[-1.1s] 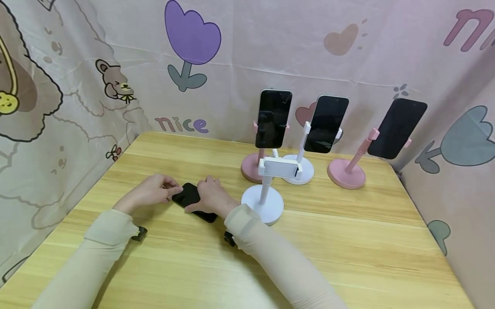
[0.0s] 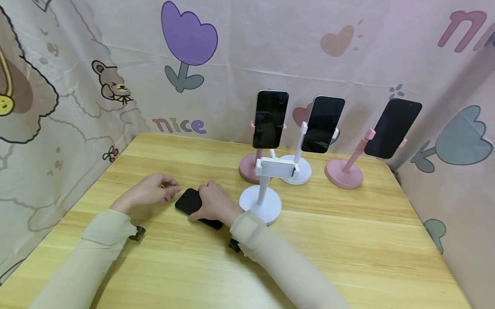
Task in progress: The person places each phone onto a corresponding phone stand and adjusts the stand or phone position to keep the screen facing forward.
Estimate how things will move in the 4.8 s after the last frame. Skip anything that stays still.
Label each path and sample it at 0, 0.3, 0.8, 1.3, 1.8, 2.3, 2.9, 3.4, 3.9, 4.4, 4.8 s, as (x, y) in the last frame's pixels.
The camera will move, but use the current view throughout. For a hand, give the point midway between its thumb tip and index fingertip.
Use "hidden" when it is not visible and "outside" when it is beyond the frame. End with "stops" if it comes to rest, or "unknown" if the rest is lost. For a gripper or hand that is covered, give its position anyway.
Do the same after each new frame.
black smartphone: (199, 209) (201, 209) (206, 208) (207, 206) (208, 201) (211, 199) (223, 198) (262, 180) (306, 156) (310, 149) (311, 144)
left hand: (173, 190) (175, 189) (177, 190) (179, 189) (182, 188) (187, 188) (208, 183) (234, 181) (253, 171) (259, 169) (259, 170)
right hand: (187, 209) (190, 208) (195, 205) (196, 204) (195, 197) (197, 193) (211, 192) (254, 171) (303, 140) (312, 136) (310, 129)

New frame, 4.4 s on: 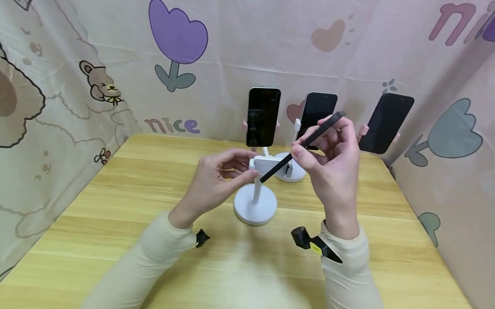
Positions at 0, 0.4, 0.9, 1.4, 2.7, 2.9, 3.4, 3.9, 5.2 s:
black smartphone: (302, 147) (303, 141) (300, 139) (299, 138) (284, 138) (281, 140) (276, 154) stops
right hand: (303, 134) (301, 127) (295, 120) (294, 117) (272, 124) (270, 127) (266, 144) (283, 140) (252, 186)

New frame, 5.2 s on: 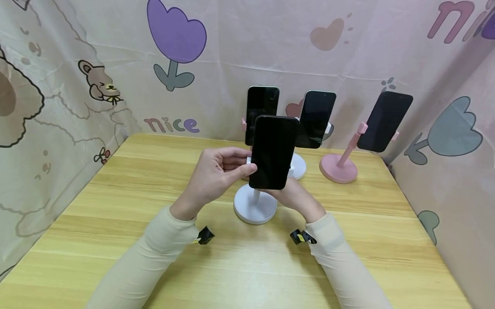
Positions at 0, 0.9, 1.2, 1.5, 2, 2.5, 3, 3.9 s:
black smartphone: (273, 153) (273, 154) (272, 154) (271, 155) (254, 156) (217, 141) (187, 121) hidden
white phone stand: (257, 191) (257, 191) (257, 191) (257, 193) (249, 194) (222, 181) (197, 163) hidden
left hand: (250, 164) (247, 161) (251, 163) (253, 164) (236, 171) (198, 159) (172, 140) unknown
right hand: (251, 185) (253, 185) (253, 183) (253, 181) (263, 188) (274, 188) (284, 190) unknown

